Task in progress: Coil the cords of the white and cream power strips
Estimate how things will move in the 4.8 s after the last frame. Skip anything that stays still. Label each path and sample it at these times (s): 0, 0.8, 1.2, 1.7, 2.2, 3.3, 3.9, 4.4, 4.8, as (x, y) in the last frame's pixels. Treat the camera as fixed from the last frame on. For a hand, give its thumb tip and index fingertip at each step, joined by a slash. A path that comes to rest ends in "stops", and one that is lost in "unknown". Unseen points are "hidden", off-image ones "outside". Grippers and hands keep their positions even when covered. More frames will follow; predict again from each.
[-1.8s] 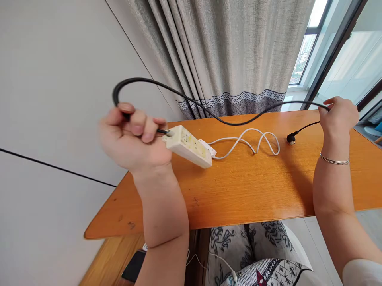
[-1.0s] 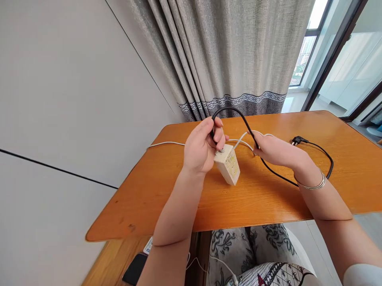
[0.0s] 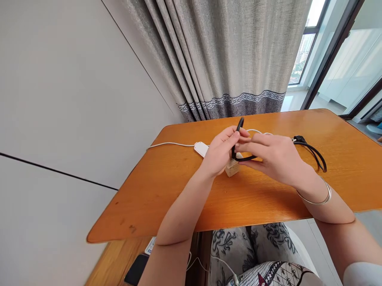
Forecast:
cream power strip with black cord: (232, 167) (241, 179) (234, 166) (228, 163) (234, 162) (245, 186) (243, 186) (238, 176) (233, 178)
left hand: (246, 129)/(244, 137) (246, 112)/(241, 137) (205, 104)/(210, 121) (192, 100)/(199, 125) (221, 107)/(229, 137) (237, 126)/(235, 144) (241, 124)/(242, 143) (219, 114)/(221, 135) (204, 112)/(210, 131)
right hand: (239, 157)/(236, 151) (259, 119)/(247, 122) (260, 135)/(252, 122) (268, 137)/(259, 124) (252, 157)/(245, 152) (249, 134)/(236, 114) (252, 132)/(241, 124) (263, 122)/(257, 132) (262, 134)/(264, 141)

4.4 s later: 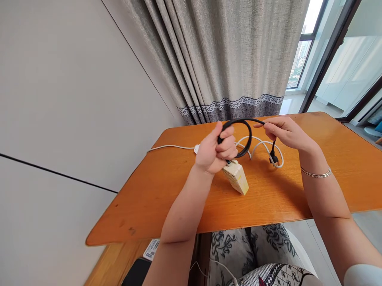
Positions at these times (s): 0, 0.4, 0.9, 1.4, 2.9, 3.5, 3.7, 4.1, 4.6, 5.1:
left hand: (219, 118)/(220, 137) (205, 115)/(210, 133) (223, 117)/(224, 136) (207, 112)/(215, 133) (244, 126)/(246, 144) (248, 131)/(246, 141) (254, 144)/(250, 137) (250, 137)/(251, 148) (228, 112)/(230, 133) (230, 113)/(235, 128)
right hand: (260, 125)/(255, 134) (260, 136)/(262, 144) (268, 124)/(269, 128) (258, 138)/(253, 127) (247, 138)/(247, 129) (249, 140)/(240, 131) (251, 140)/(242, 131) (247, 142)/(245, 137) (252, 148)/(244, 115) (243, 125)/(243, 132)

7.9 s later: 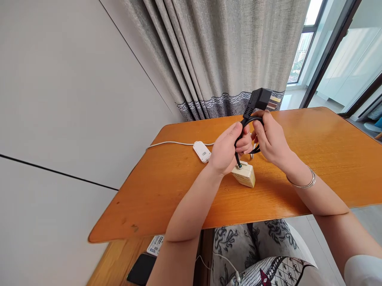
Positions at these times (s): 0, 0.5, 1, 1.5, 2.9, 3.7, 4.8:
cream power strip with black cord: (244, 174) (243, 172) (221, 162) (249, 125) (259, 123) (252, 126) (299, 123)
left hand: (242, 115)/(243, 132) (229, 109)/(231, 129) (166, 99)/(182, 115) (214, 104)/(212, 122) (235, 115)/(238, 134) (240, 123)/(247, 130) (255, 138)/(255, 138)
right hand: (251, 120)/(247, 121) (250, 120)/(246, 104) (228, 179)/(219, 159) (256, 124)/(266, 89) (254, 119)/(258, 110) (249, 119)/(249, 119) (301, 119)/(309, 124)

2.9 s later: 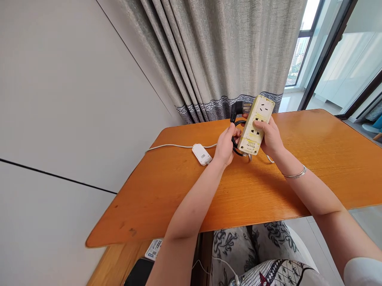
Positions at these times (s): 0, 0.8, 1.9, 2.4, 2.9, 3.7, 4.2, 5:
cream power strip with black cord: (256, 126) (250, 129) (297, 125) stops
left hand: (233, 118)/(236, 136) (238, 125)/(246, 133) (253, 140)/(253, 140) (253, 143)/(252, 142) (247, 154)/(247, 152) (250, 159)/(250, 159) stops
right hand: (252, 122)/(255, 113) (246, 122)/(246, 121) (298, 121)/(307, 126) (308, 124)/(311, 125) (286, 134)/(289, 133) (285, 134)/(287, 133) (285, 134)/(285, 131) (293, 128)/(292, 129)

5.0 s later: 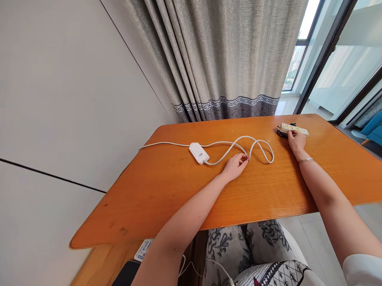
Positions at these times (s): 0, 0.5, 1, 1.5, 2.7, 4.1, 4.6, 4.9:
cream power strip with black cord: (294, 130) (294, 130) (294, 130) (293, 130) (292, 130) (290, 129) (287, 128) (285, 128)
right hand: (289, 131)/(288, 132) (287, 135)/(287, 135) (276, 135)/(282, 136) (279, 134)/(280, 136) (278, 135)/(278, 135) (298, 131)/(304, 131) (293, 134)/(298, 128) (291, 134)/(297, 128)

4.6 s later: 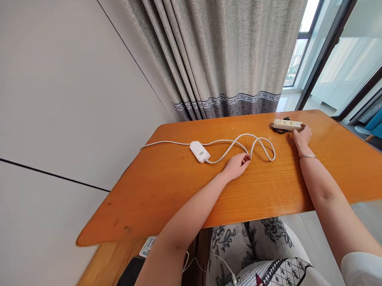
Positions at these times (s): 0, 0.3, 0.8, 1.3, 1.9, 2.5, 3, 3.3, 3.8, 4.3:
cream power strip with black cord: (288, 125) (287, 125) (284, 124) (284, 124) (296, 123) (304, 126) (304, 125) (302, 124) stops
right hand: (295, 130)/(300, 125) (293, 131)/(299, 124) (290, 132)/(296, 124) (267, 130)/(273, 130) (286, 130)/(287, 131) (290, 131)/(293, 132) (308, 128)/(317, 126) (305, 129)/(314, 125) (306, 131)/(309, 124) (308, 131)/(315, 125)

